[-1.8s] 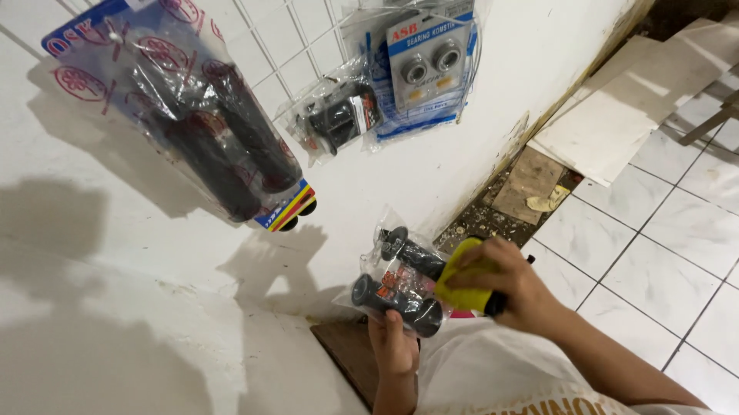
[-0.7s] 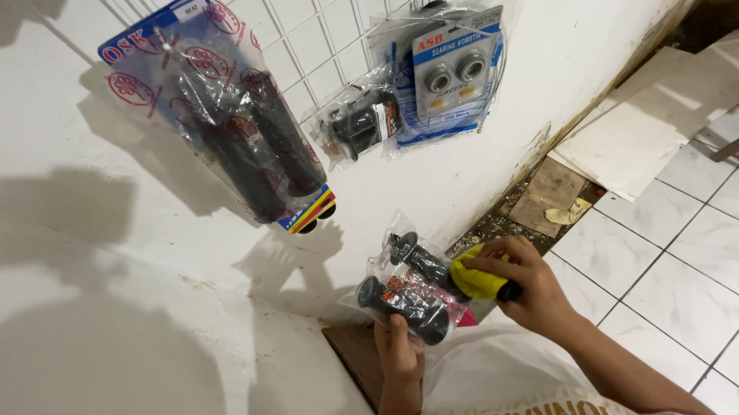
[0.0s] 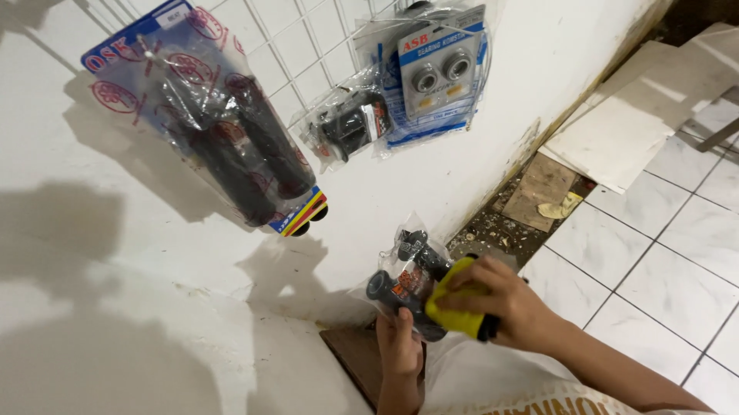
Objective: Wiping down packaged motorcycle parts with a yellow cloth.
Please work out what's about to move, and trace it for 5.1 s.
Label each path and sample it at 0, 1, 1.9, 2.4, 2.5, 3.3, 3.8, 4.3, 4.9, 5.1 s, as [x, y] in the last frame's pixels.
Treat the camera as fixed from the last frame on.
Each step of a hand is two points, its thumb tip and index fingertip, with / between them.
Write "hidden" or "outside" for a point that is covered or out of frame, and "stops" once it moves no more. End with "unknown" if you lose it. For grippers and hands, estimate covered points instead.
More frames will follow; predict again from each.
bagged pair of black handlebar grips: [412, 285] [430, 291] [430, 291] [412, 279] [401, 271] [406, 283] [419, 289] [445, 298] [439, 285] [436, 285]
yellow cloth: [458, 302] [472, 291] [464, 285] [443, 281] [429, 296] [432, 307] [452, 281] [471, 280] [476, 296] [478, 297]
left hand: [404, 308]/[400, 287] [436, 315]/[426, 290] [437, 316]/[429, 295] [427, 305]/[419, 292] [416, 305]/[406, 285] [416, 315]/[409, 300] [420, 316]/[412, 292] [441, 316]/[443, 299] [434, 307]/[435, 284] [427, 305]/[427, 285]
right hand: [458, 320]/[438, 304] [468, 305]/[460, 265] [467, 297]/[455, 262] [455, 293]/[428, 269] [428, 310]/[412, 288] [439, 315]/[415, 293] [452, 290]/[440, 258] [464, 293]/[457, 260] [475, 318]/[457, 298] [484, 322]/[462, 296]

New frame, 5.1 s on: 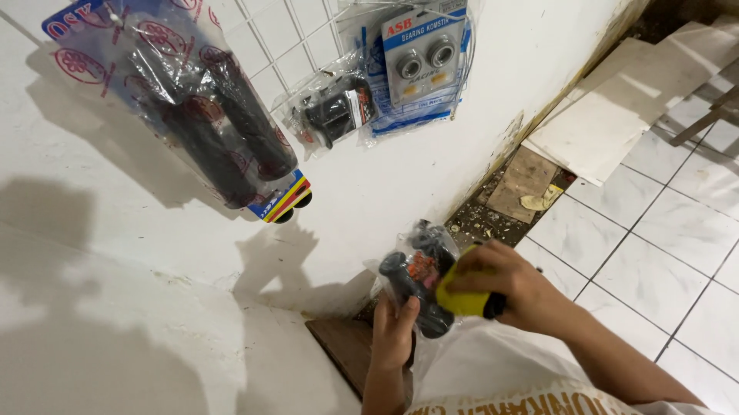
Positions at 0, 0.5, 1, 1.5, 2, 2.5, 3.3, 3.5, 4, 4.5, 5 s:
bagged pair of black handlebar grips: [423, 277] [422, 283] [417, 286] [417, 295] [393, 285] [402, 281] [432, 291] [411, 278] [420, 279] [428, 287] [416, 282]
yellow cloth: [464, 288] [458, 287] [455, 278] [451, 270] [449, 277] [470, 291] [487, 270] [482, 286] [458, 279] [457, 264] [442, 268]
left hand: [414, 297]/[414, 277] [414, 303]/[415, 287] [401, 307]/[402, 289] [395, 312]/[404, 290] [378, 307]/[378, 282] [386, 302]/[385, 277] [406, 308]/[414, 283] [393, 299]/[399, 279] [417, 298]/[417, 280] [428, 310]/[425, 294] [416, 305]/[414, 294]
right hand: [470, 313]/[449, 287] [455, 306]/[443, 273] [456, 289]/[440, 266] [445, 289]/[434, 262] [457, 295]/[435, 273] [477, 316]/[452, 294] [494, 287]/[473, 257] [483, 306]/[464, 283] [450, 301]/[442, 268] [458, 278]/[445, 243] [442, 281]/[426, 248]

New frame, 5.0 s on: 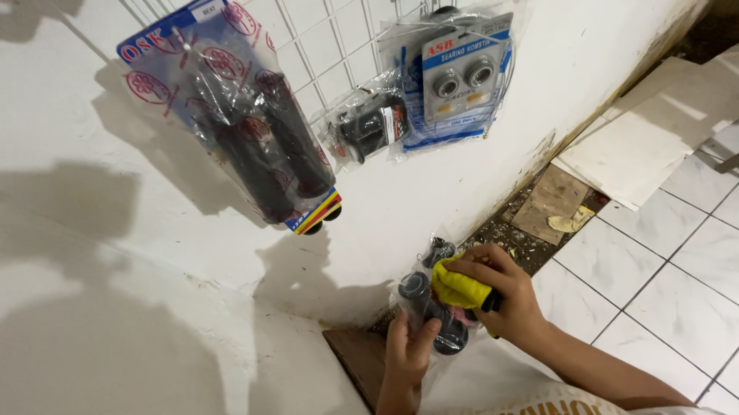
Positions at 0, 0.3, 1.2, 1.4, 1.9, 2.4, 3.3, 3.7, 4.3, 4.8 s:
bagged pair of black handlebar grips: [435, 299] [429, 300] [446, 296] [454, 300] [455, 302] [438, 291] [430, 301] [444, 309] [428, 300] [421, 294]
yellow cloth: [463, 286] [460, 286] [481, 299] [487, 292] [495, 302] [485, 311] [465, 302] [466, 292] [461, 299] [468, 317]
left hand: [435, 322]/[432, 310] [438, 322]/[435, 314] [438, 322]/[425, 328] [451, 318]/[450, 299] [449, 318]/[454, 299] [426, 307]/[431, 290] [416, 316]/[423, 298] [429, 319]/[434, 304] [417, 317]/[423, 308] [408, 312]/[413, 298]
right hand: [462, 299]/[448, 265] [451, 296]/[447, 262] [481, 318]/[468, 286] [476, 308]/[476, 273] [496, 318]/[480, 287] [485, 329]/[467, 305] [464, 320]/[447, 292] [462, 306]/[449, 273] [467, 313]/[448, 284] [476, 337]/[452, 309]

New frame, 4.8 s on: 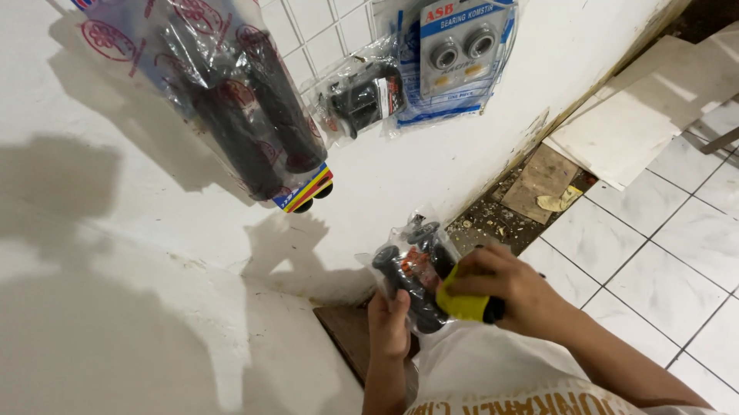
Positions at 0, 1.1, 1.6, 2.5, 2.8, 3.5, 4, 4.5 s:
bagged pair of black handlebar grips: [416, 273] [410, 270] [422, 284] [424, 273] [447, 289] [418, 271] [413, 276] [422, 286]
yellow cloth: [465, 297] [469, 298] [458, 279] [478, 299] [486, 284] [489, 305] [493, 299] [494, 288]
left hand: [402, 292]/[407, 278] [393, 287]/[396, 269] [407, 297]/[416, 288] [406, 290]/[416, 279] [428, 298]/[431, 287] [395, 289]/[404, 273] [382, 294]/[394, 274] [385, 296]/[401, 270]
right hand: [472, 317]/[449, 290] [470, 314]/[448, 296] [451, 298]/[442, 266] [484, 311]/[464, 283] [485, 297]/[472, 266] [494, 323]/[469, 300] [495, 316]/[473, 290] [501, 305]/[475, 275]

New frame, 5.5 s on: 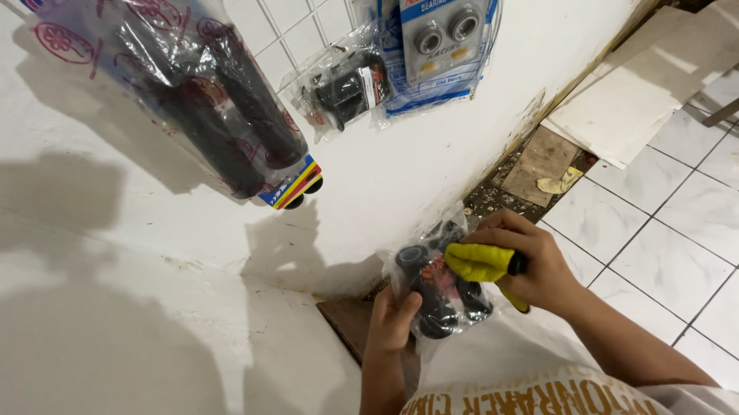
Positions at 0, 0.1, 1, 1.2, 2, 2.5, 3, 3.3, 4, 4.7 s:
bagged pair of black handlebar grips: [438, 280] [434, 275] [440, 275] [432, 271] [412, 263] [413, 266] [421, 274] [423, 271] [450, 283] [447, 279]
yellow cloth: [480, 263] [472, 261] [471, 267] [466, 272] [466, 292] [461, 289] [459, 274] [465, 279] [477, 269] [476, 272]
left hand: [416, 294]/[423, 276] [414, 288]/[418, 273] [427, 288]/[432, 281] [424, 290]/[427, 291] [395, 279]/[403, 278] [397, 281]/[406, 279] [409, 289]/[420, 284] [411, 285]/[417, 279] [428, 290]/[438, 286] [429, 288]/[440, 285]
right hand: [490, 269]/[467, 240] [466, 274]/[459, 243] [470, 279]/[459, 247] [458, 285]/[454, 257] [466, 308]/[448, 291] [462, 307]/[444, 285] [455, 291]/[443, 265] [464, 299]/[451, 266] [464, 284]/[461, 251] [459, 285]/[459, 259]

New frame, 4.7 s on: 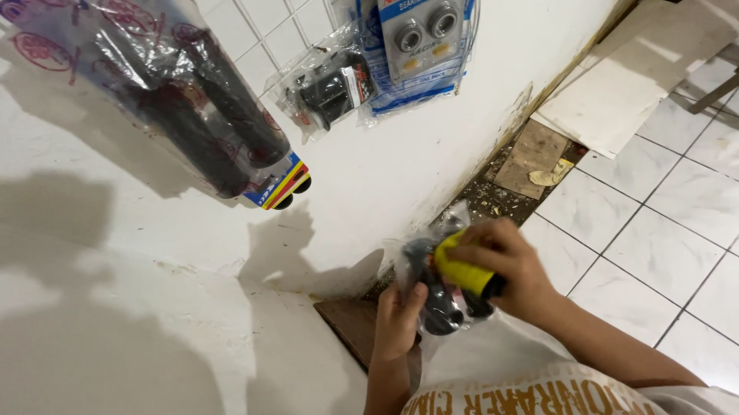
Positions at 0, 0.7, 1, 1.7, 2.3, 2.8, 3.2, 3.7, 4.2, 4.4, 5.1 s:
bagged pair of black handlebar grips: [439, 277] [418, 270] [408, 265] [431, 276] [439, 274] [415, 265] [408, 263] [413, 266] [418, 267] [404, 262] [435, 282]
yellow cloth: [465, 267] [452, 274] [454, 279] [457, 255] [466, 253] [459, 281] [459, 285] [457, 275] [455, 271] [459, 289] [466, 261]
left hand: [421, 286]/[432, 283] [405, 282]/[413, 271] [395, 278]/[406, 269] [411, 285]/[416, 285] [418, 287]/[433, 281] [401, 281]/[413, 271] [393, 279]/[402, 265] [397, 280]/[408, 267] [402, 281]/[412, 263] [387, 277]/[395, 262] [412, 290]/[420, 273]
right hand: [449, 282]/[448, 256] [446, 294]/[436, 260] [453, 295]/[437, 267] [451, 267]/[446, 236] [462, 263]/[452, 235] [456, 304]/[441, 269] [462, 302]/[439, 281] [457, 294]/[437, 270] [452, 292]/[439, 258] [461, 308]/[438, 282] [460, 271]/[452, 241]

